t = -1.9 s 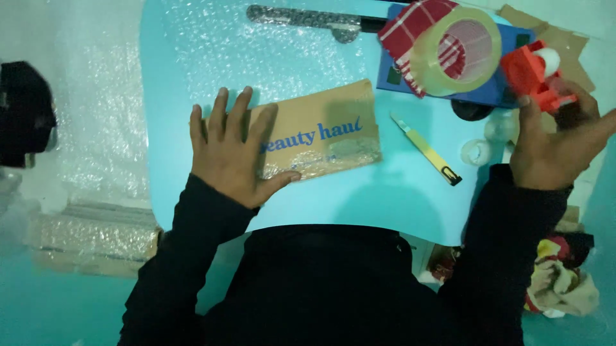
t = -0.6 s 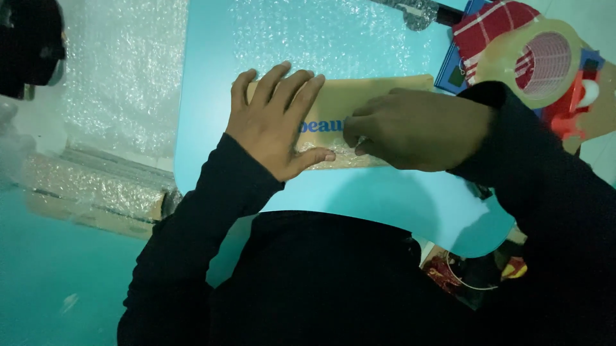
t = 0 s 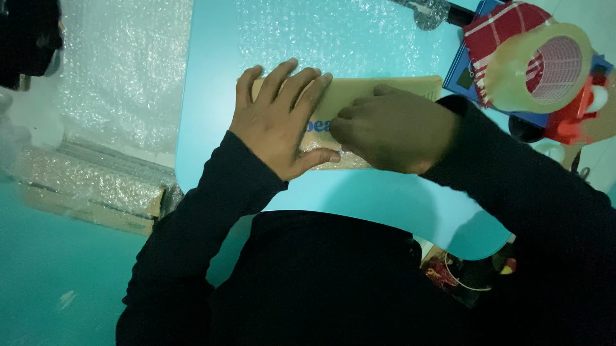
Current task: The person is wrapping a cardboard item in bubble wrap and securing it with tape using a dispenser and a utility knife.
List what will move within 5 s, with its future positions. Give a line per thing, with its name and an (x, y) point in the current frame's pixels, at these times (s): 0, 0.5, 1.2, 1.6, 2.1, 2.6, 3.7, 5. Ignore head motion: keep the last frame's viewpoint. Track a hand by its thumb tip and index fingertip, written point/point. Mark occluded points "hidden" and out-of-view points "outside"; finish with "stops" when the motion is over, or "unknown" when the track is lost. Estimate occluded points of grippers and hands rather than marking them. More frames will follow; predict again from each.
brown printed cardboard package: (337, 117) (337, 117) (342, 124) (347, 128) (343, 129) (335, 146) (340, 171) (332, 79)
clear bubble wrap sheet: (337, 53) (339, 53) (336, 55) (340, 54) (343, 44) (333, 62) (325, 75) (325, 63)
left hand: (337, 149)/(322, 74) (336, 151)/(324, 75) (340, 152)/(323, 77) (341, 155)/(323, 79) (332, 164)/(323, 88) (273, 115)/(275, 70) (286, 145)/(287, 136) (246, 48)/(243, 19)
right hand: (362, 155)/(351, 140) (362, 144)/(350, 133) (354, 129)/(356, 96) (366, 100)/(366, 88) (326, 207)/(336, 153) (318, 223)/(321, 169) (338, 215)/(344, 176) (329, 67)/(336, 14)

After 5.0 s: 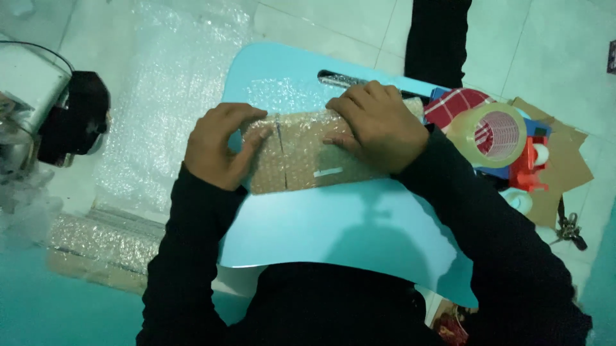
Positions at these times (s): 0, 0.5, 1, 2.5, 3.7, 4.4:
brown printed cardboard package: (329, 149) (334, 160) (336, 184) (332, 189) stops
clear bubble wrap sheet: (322, 136) (331, 150) (337, 170) (332, 181) (329, 175) (328, 180)
left hand: (264, 131)/(263, 112) (272, 134)/(271, 124) (284, 144)/(278, 131) (294, 142)/(298, 128) (278, 145)/(281, 141) (278, 162)/(290, 143)
right hand: (326, 140)/(329, 103) (331, 146)/(332, 117) (338, 159)/(336, 135) (360, 138)/(363, 129) (385, 122)/(384, 114) (366, 186)/(379, 147)

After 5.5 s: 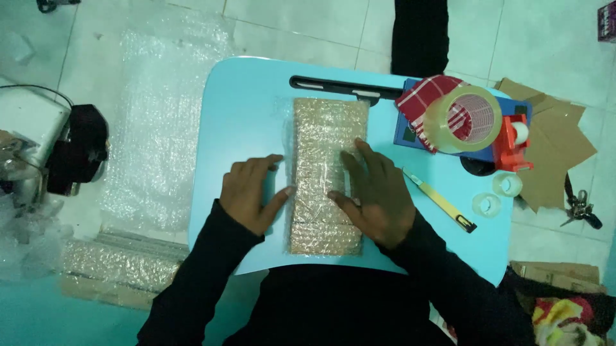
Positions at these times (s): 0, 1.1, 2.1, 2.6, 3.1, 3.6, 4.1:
red tape dispenser: (513, 143) (513, 143) (513, 143) (513, 143) (514, 123) (528, 132) (313, 158)
left hand: (292, 189)/(281, 160) (300, 198)/(302, 172) (319, 209)/(308, 147) (324, 212)/(304, 141) (326, 208)/(307, 147) (321, 207)/(297, 143) (323, 206)/(286, 127)
right hand: (330, 192)/(343, 153) (326, 193)/(341, 154) (331, 190)/(341, 151) (307, 214)/(305, 177) (480, 143)/(539, 102) (525, 165)/(582, 127) (338, 178)/(331, 139)

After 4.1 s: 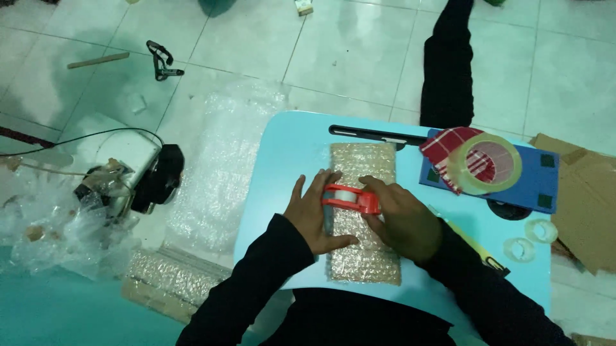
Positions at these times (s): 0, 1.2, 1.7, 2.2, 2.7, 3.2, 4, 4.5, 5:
red tape dispenser: (350, 199) (358, 212) (357, 208) (358, 209) (357, 208) (280, 169) (287, 180) stops
piece of clear tape: hidden hidden (380, 203) (374, 209) (378, 206) (391, 197) (377, 209) (371, 205) (368, 206)
left hand: (356, 238)/(329, 170) (358, 222)/(361, 195) (359, 224)/(361, 196) (358, 223)/(363, 197) (357, 222)/(362, 201) (291, 179)/(277, 156) (349, 227)/(328, 190) (330, 218)/(339, 212) (345, 224)/(344, 193)
right hand: (371, 217)/(365, 181) (364, 210)/(372, 208) (388, 205)/(395, 212) (386, 209)/(388, 214) (386, 209)/(383, 209) (400, 198)/(393, 192) (387, 217)/(380, 206) (373, 236)/(373, 202) (377, 231)/(370, 204)

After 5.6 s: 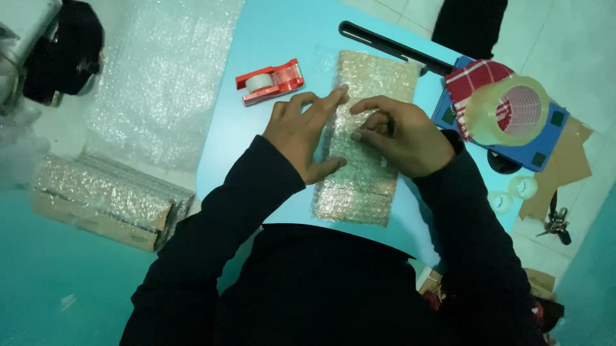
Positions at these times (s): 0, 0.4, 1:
right hand: (364, 137)/(354, 115) (352, 134)/(352, 115) (364, 135)/(377, 124)

